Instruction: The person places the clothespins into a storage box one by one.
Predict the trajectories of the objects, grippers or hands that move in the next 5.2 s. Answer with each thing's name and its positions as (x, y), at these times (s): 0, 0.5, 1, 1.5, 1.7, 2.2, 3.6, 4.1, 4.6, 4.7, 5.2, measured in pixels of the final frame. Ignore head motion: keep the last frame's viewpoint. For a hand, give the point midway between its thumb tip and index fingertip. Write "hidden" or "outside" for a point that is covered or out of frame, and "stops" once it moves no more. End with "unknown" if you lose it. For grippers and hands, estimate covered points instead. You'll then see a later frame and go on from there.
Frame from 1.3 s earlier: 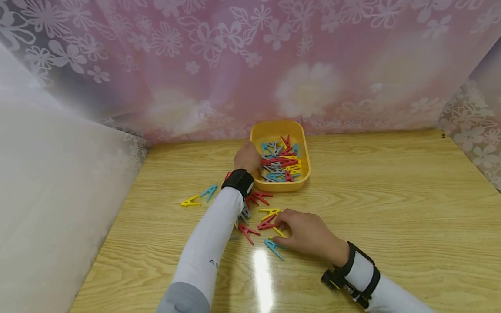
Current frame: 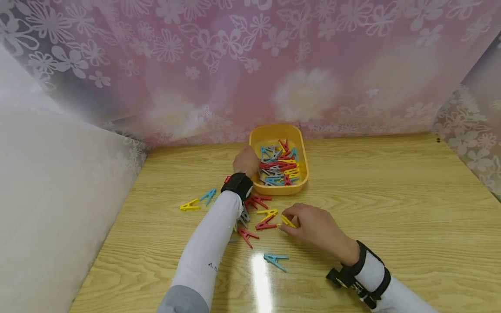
yellow clothespin: (288, 222) (293, 168) (286, 152) stops
blue clothespin: (274, 260) (274, 260) (274, 260) (274, 260) (274, 260) (274, 260) (291, 188) (286, 143) hidden hidden hidden
right hand: (285, 223) (297, 171) (296, 152) (299, 181) (297, 193) (284, 238) (299, 194) (296, 145) (303, 148) (304, 146) (305, 145)

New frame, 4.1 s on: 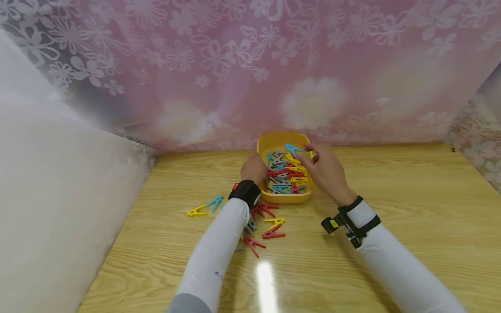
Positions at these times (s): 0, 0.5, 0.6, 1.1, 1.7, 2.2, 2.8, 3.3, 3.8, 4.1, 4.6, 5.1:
yellow clothespin: (196, 212) (196, 212) (196, 212) (196, 212) (196, 212) (196, 212) (196, 212) (199, 210) (199, 210) (200, 208) (199, 207) (217, 166)
left hand: (264, 163) (264, 164) (264, 164) (265, 165) (264, 163) (239, 160) (208, 198) (207, 211) (209, 211) (210, 210) (208, 207) (232, 163)
right hand: (304, 152) (311, 155) (312, 153) (313, 151) (312, 157) (313, 157) (313, 157) (313, 158) (313, 159) stops

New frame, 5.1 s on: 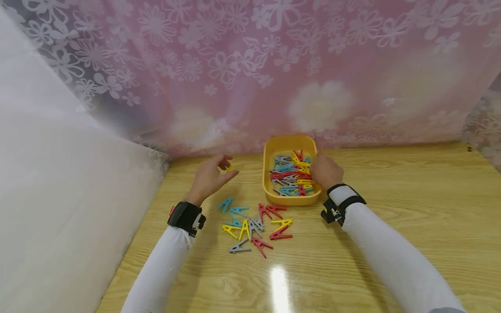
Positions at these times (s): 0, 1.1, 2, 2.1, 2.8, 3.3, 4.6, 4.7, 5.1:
yellow clothespin: (225, 170) (277, 169) stops
blue clothespin: (225, 204) hidden (226, 203) (225, 203) (227, 185) (266, 150) hidden hidden hidden
left hand: (240, 166) (269, 155) (224, 204) (224, 206) (227, 189) (265, 156) (246, 195) (247, 202) (251, 211)

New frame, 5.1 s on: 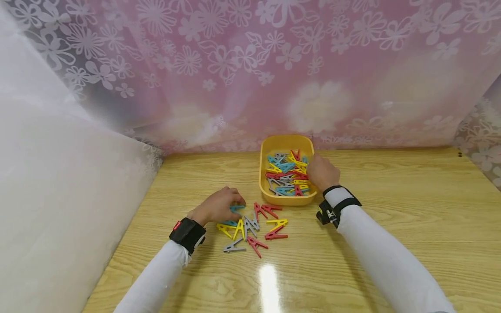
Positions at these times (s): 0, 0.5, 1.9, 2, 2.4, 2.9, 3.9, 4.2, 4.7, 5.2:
blue clothespin: (236, 208) (236, 198) (275, 159) (275, 159) hidden hidden hidden hidden hidden hidden
blue clothespin: (231, 223) (231, 223) (231, 223) (231, 223) (231, 223) (231, 223) (229, 213) (235, 190) (280, 152) hidden
left hand: (247, 211) (246, 199) (274, 161) (264, 166) (237, 196) (226, 214) (226, 212) (232, 190) (277, 153) (275, 154)

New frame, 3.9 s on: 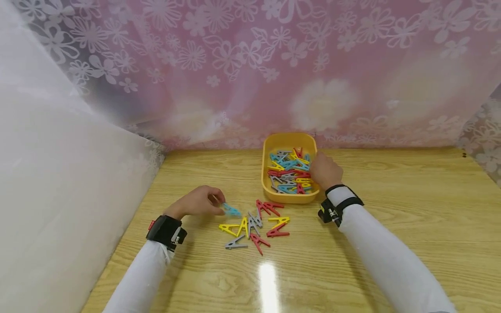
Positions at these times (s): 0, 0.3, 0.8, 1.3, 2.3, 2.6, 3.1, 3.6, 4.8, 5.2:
blue clothespin: (232, 210) (238, 187) (284, 150) hidden hidden hidden hidden hidden hidden hidden
yellow clothespin: (228, 229) (228, 229) (228, 229) (228, 229) (228, 229) (232, 229) (233, 222) (265, 173) (289, 159) (289, 159)
left hand: (228, 209) (235, 188) (281, 151) (278, 151) (239, 227) (242, 232) (242, 226) (269, 175) (246, 186) (238, 220)

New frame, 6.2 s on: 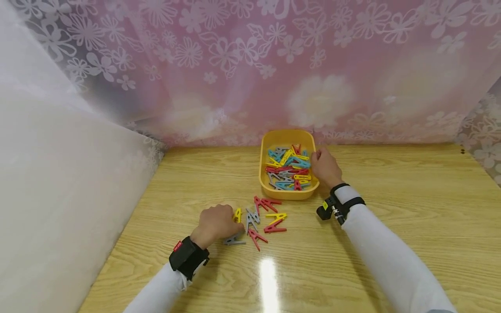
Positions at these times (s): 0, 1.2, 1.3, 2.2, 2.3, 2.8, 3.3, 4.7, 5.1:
yellow clothespin: (237, 216) (290, 160) stops
gray clothespin: (233, 241) (233, 241) (233, 241) (233, 241) (233, 241) (238, 234) (237, 227) hidden hidden
left hand: (238, 226) (277, 144) (274, 146) (243, 213) (243, 222) (243, 240) (243, 232) (274, 148) (253, 176)

